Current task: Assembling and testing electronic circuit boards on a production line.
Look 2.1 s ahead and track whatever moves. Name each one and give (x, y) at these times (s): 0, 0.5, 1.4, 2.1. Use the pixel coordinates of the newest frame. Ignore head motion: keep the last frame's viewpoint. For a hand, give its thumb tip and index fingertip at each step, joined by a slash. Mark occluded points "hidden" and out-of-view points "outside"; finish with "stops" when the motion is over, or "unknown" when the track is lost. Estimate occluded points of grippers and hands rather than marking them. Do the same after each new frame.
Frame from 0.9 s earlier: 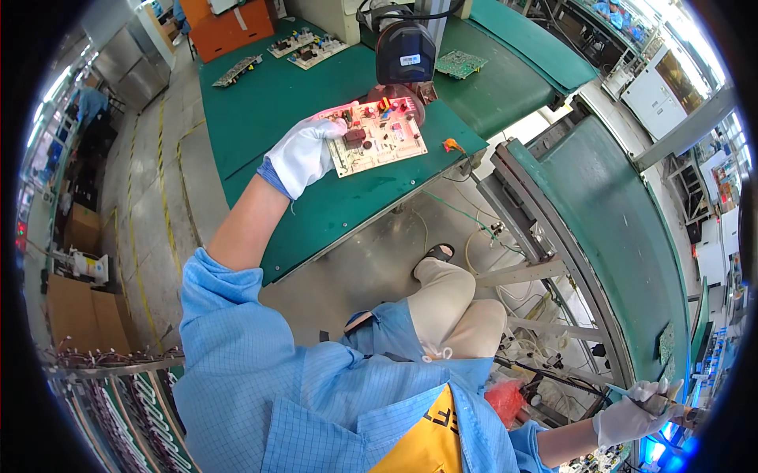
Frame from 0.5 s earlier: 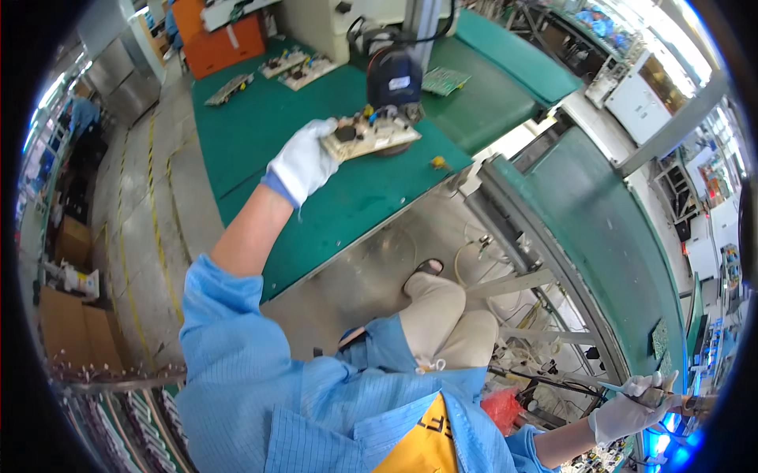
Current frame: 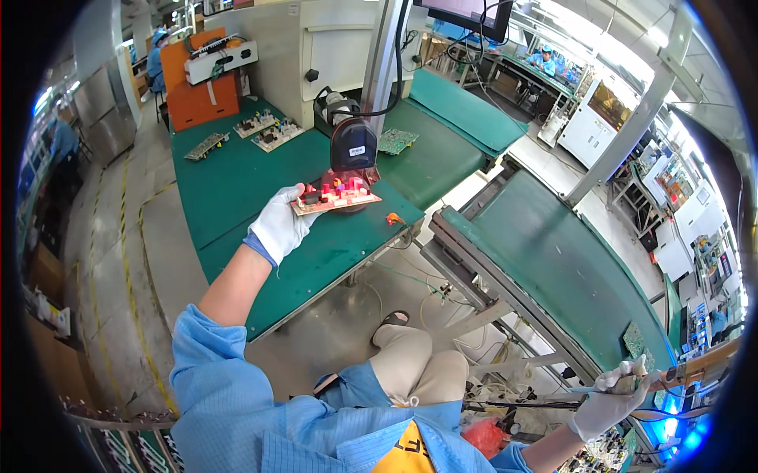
cream circuit board: (335, 195) (341, 199) (471, 330) (522, 383)
glue dispenser with blue nozzle: (634, 383) (631, 387) (627, 359) (623, 365)
left hand: (298, 183)/(303, 187) (313, 188)/(317, 183) (447, 334)/(468, 297) (510, 386)/(528, 356)
right hand: (651, 374)/(641, 358) (653, 378)/(640, 363) (656, 345)/(637, 336) (652, 360)/(629, 329)

